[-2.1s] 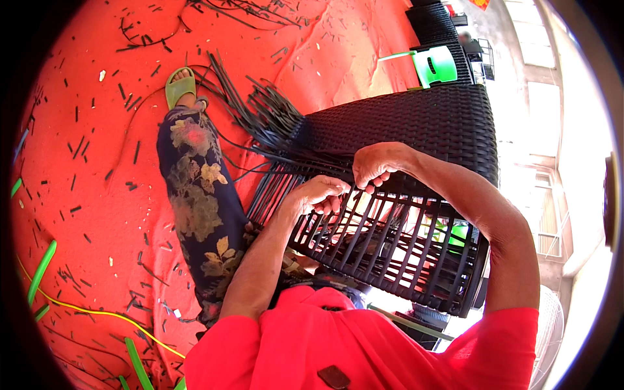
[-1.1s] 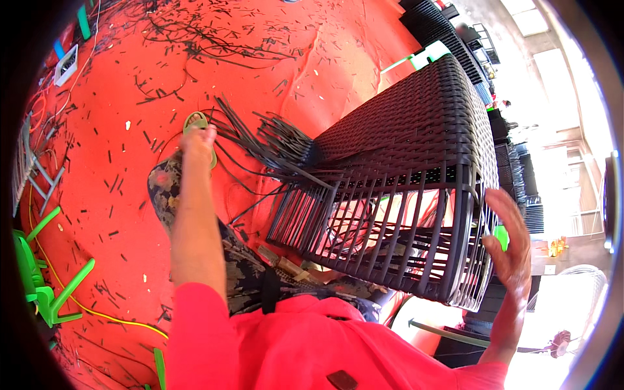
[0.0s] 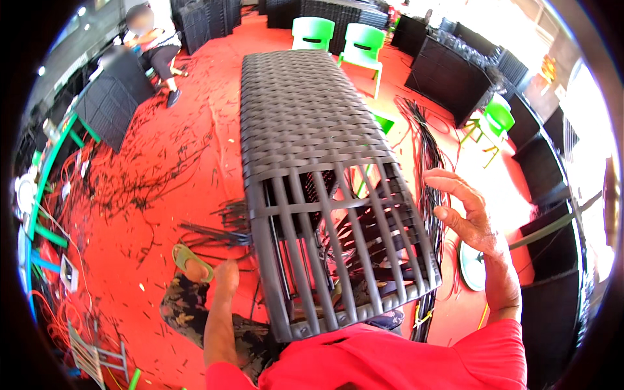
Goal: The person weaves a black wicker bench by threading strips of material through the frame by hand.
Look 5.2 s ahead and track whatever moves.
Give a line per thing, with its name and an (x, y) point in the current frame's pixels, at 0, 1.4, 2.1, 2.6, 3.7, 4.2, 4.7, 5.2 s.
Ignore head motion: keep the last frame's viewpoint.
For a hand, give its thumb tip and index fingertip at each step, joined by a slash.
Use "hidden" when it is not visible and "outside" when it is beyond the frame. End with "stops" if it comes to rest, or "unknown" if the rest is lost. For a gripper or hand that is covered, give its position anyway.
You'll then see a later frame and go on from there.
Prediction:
black wicker bench: (322, 180) (324, 177) (328, 166) (355, 161) (381, 156) (384, 159) (371, 156) (369, 153)
black wicker weaving strip: (244, 257) (390, 223) (374, 205) (381, 198) (381, 161) (386, 157) (381, 173) (382, 169)
left hand: (237, 263)/(238, 263) (272, 260)/(273, 258) (259, 198)/(258, 190) (349, 200)/(362, 192) (383, 156)/(371, 164) (381, 176)/(374, 160) (351, 180)/(361, 172) (352, 189)/(362, 177)
right hand: (436, 214)/(431, 181) (386, 234)/(388, 214) (378, 182)/(366, 187) (380, 187)/(383, 186) (388, 174)/(377, 173) (392, 160)/(385, 152) (400, 169)/(400, 157) (399, 167)/(392, 166)

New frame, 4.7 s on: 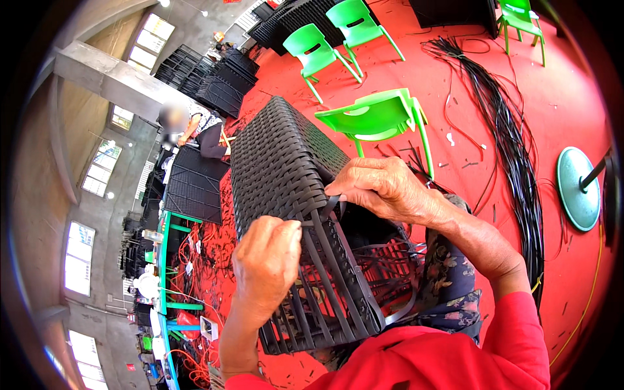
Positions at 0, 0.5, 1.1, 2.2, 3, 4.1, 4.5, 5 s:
black wicker bench: (297, 210) (297, 206) (300, 207) (303, 199) (281, 229) (344, 210) (346, 207) (310, 217)
black wicker weaving strip: (320, 214) (321, 209) (300, 212) (296, 221) (287, 222) (354, 269) (360, 271) (339, 271)
left hand: (296, 234)/(295, 227) (306, 237)/(304, 227) (298, 235)/(285, 247) (281, 223)/(269, 240) (261, 221)/(257, 237) (357, 280)/(346, 268) (359, 283)/(353, 274) (327, 275)/(324, 273)
right hand: (343, 197)/(334, 188) (328, 204)/(331, 201) (305, 205)/(307, 199) (317, 202)/(312, 192) (308, 198)/(318, 214) (374, 152)/(370, 153) (369, 147)/(365, 151) (340, 178)/(342, 195)

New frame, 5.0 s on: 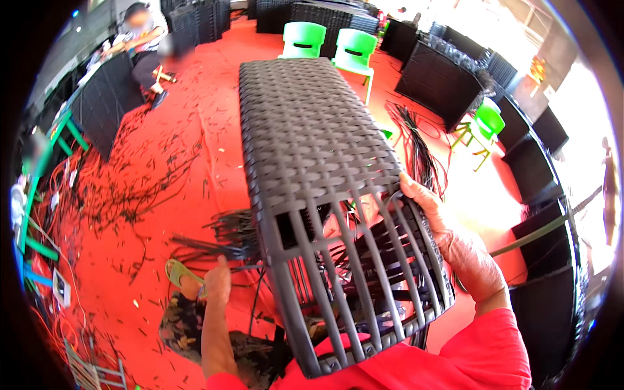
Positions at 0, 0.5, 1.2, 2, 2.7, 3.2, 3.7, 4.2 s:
black wicker bench: (327, 195) (318, 195) (323, 194) (322, 189) (314, 188) (325, 187) (381, 198) (373, 185)
black wicker weaving strip: (244, 267) (292, 226) (324, 205) (355, 193) (357, 201) (400, 200) (433, 185) (391, 181)
left hand: (229, 268)/(224, 264) (230, 270)/(225, 266) (268, 209)/(246, 171) (323, 211)/(314, 170) (329, 216)/(320, 174) (326, 214)/(315, 180) (430, 181)/(419, 184) (410, 150)/(397, 187)
right hand: (403, 175)/(383, 189) (395, 180)/(368, 195) (394, 179)/(358, 188) (365, 222)/(350, 215) (372, 220)/(356, 219) (413, 187)/(407, 204) (450, 175)/(435, 184) (439, 207)/(436, 216)

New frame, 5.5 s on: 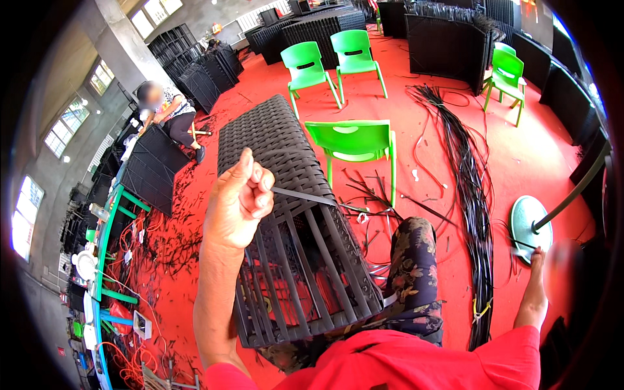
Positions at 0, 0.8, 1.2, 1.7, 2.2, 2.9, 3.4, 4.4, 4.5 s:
black wicker bench: (285, 210) (295, 214) (295, 214) (295, 204) (286, 209) (286, 222) (288, 218) (278, 229) (282, 228)
black wicker weaving strip: (302, 195) (348, 173) (316, 168) (338, 200) (324, 199) (290, 220) (303, 223) (267, 242) (270, 241)
left hand: (236, 150)/(248, 177) (316, 175)/(293, 119) (238, 163)/(258, 173) (311, 229)/(304, 216) (320, 230)/(319, 216) (272, 220)/(274, 222) (292, 240)/(290, 225) (261, 257)/(255, 241) (262, 256)/(259, 239)
right hand: (540, 248)/(538, 248) (388, 153)/(374, 132) (380, 172)/(372, 161) (361, 189)/(361, 190) (349, 201)/(340, 187) (307, 219)/(322, 218) (317, 221)/(336, 217) (276, 240)/(297, 239) (281, 237)/(303, 234)

